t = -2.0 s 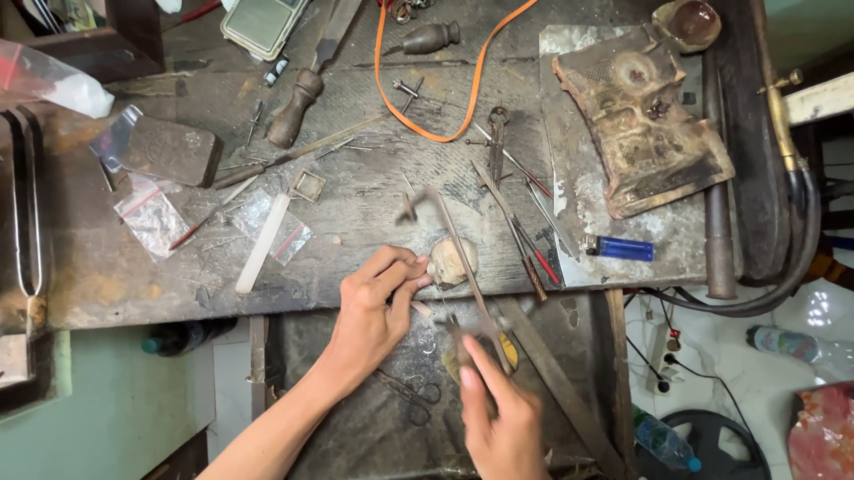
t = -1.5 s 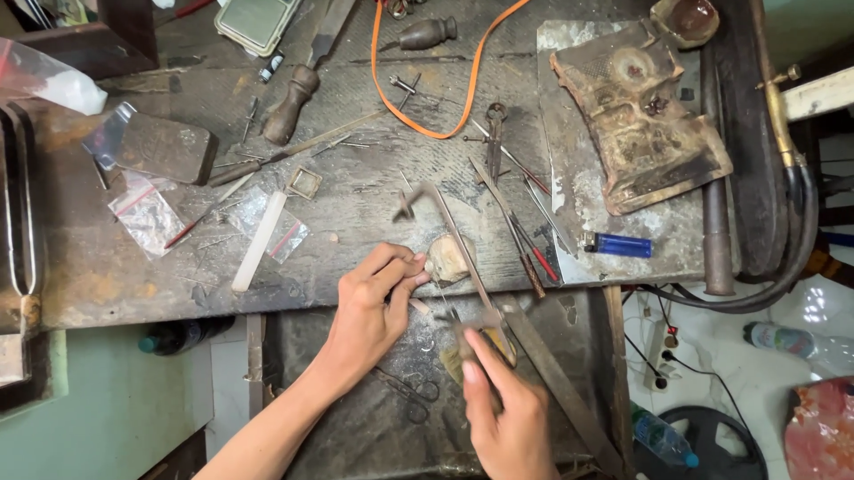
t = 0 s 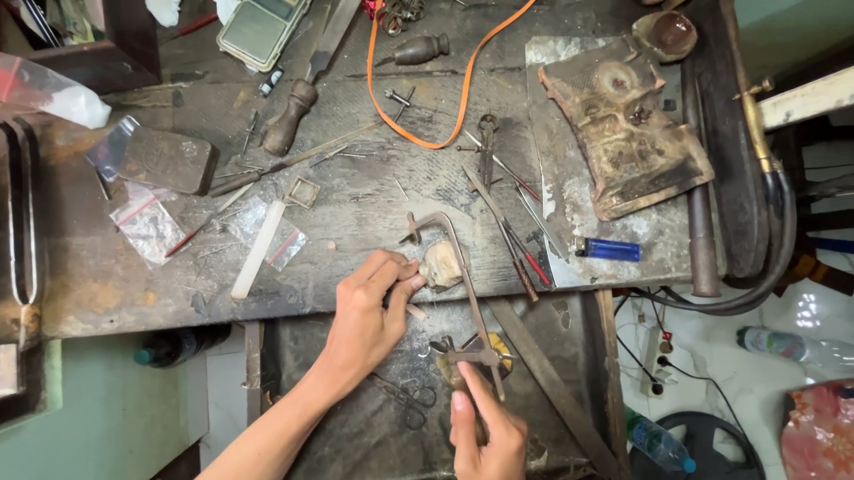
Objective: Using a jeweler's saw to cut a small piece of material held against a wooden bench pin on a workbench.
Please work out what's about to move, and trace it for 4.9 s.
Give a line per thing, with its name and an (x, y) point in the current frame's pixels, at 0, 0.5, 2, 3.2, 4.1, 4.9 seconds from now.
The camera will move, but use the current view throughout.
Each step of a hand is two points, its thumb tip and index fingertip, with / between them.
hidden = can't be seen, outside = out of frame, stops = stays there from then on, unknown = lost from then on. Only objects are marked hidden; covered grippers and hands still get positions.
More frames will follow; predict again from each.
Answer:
jeweler's saw with wooden handle: (479, 320) (479, 313) (480, 327) (475, 315) (470, 314) (467, 287)
right hand: (458, 401)/(460, 365) (472, 406)/(470, 366) (465, 407)/(465, 373) (463, 396)/(465, 361) (455, 396)/(458, 360) (454, 366)/(452, 329)

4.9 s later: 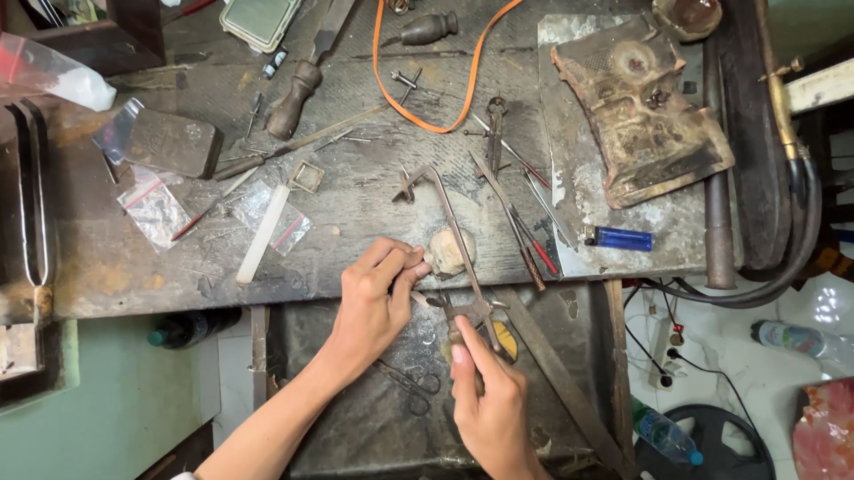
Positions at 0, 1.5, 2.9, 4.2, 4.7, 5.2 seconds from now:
jeweler's saw with wooden handle: (472, 276) (483, 309) (478, 299) (496, 285) stops
right hand: (458, 355)/(456, 319) (468, 390)/(469, 356) (463, 383)/(466, 347) unknown

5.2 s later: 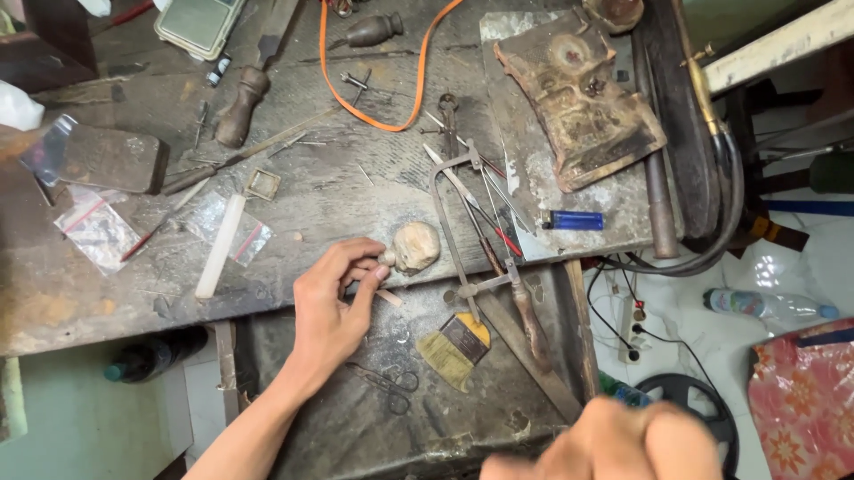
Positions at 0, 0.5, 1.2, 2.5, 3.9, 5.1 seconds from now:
jeweler's saw with wooden handle: (462, 272) (462, 272) (459, 300) (518, 292) (445, 285) (445, 278)
small silver ring: (388, 257) (366, 260) (366, 260) (389, 254) stops
white wax candle stick: (220, 247) (220, 247) (337, 296) (203, 228) stops
left hand: (383, 269)/(384, 254) (346, 273)/(342, 249) (327, 316)/(335, 306) (385, 264)/(390, 248) (383, 263)/(389, 264) (383, 265)/(388, 268)
right hand: (581, 476)/(626, 474) (522, 314)/(549, 281) (449, 372)/(453, 339) (473, 364)/(484, 314) (433, 355)/(431, 329) (441, 359)/(438, 332)

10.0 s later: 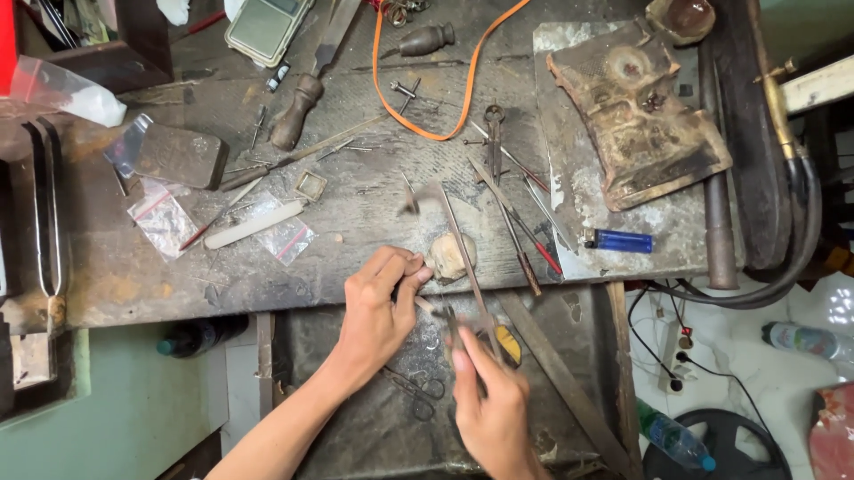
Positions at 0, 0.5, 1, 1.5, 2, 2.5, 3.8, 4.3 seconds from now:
jeweler's saw with wooden handle: (475, 285) (482, 313) (475, 284) (477, 307) (475, 286) (477, 311) (563, 312) (567, 309)
left hand: (422, 266)/(416, 279) (420, 269)/(424, 269) (419, 268)/(420, 273) (419, 268)/(415, 281) (419, 266)/(417, 278) (420, 267)/(414, 282) (418, 267)/(419, 263) (416, 268)/(418, 262)
right hand: (460, 362)/(460, 334) (466, 385)/(469, 356) (459, 362)/(460, 333) (466, 383)/(466, 353) (462, 363)/(462, 334) (461, 382)/(462, 354) (518, 367)/(525, 344) (521, 366)/(526, 343)

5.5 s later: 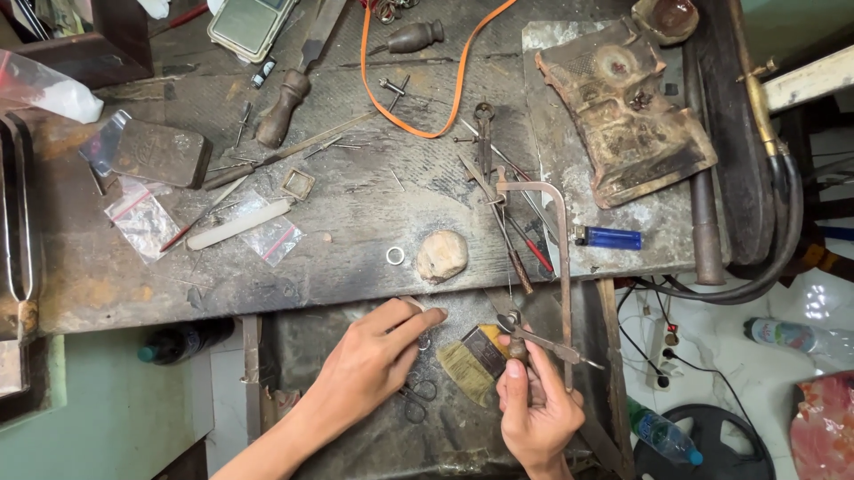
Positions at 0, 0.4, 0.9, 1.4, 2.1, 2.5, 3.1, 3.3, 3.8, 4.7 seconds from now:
jeweler's saw with wooden handle: (566, 309) (562, 310) (558, 311) (547, 316) (447, 341) (448, 340) (484, 319) (489, 312) (527, 322) (502, 303)
small silver ring: (395, 255) (395, 255) (395, 255) (395, 255) (395, 255) (395, 255) (395, 255) (395, 255) (409, 263) (422, 266)
white wax candle stick: (239, 224) (239, 224) (239, 224) (243, 222) (370, 328) (391, 344) (240, 229) (244, 220) (239, 228) (239, 228)
left hand: (415, 333)/(437, 312) (431, 332)/(435, 302) (372, 291)/(386, 263) (240, 237)/(248, 218) (370, 316)/(394, 292) (389, 338)/(412, 314) (247, 237)/(230, 213) (259, 230)/(251, 210) (415, 272)/(415, 250) (417, 272)/(420, 256)
right hand: (514, 365)/(523, 340) (512, 365)/(521, 342) (512, 367)/(519, 346) (503, 375)/(517, 343) (450, 400)/(455, 383) (450, 400)/(457, 384) (472, 386)/(478, 367) (477, 387)/(485, 367) (489, 387)/(495, 362) (464, 375)/(489, 323)

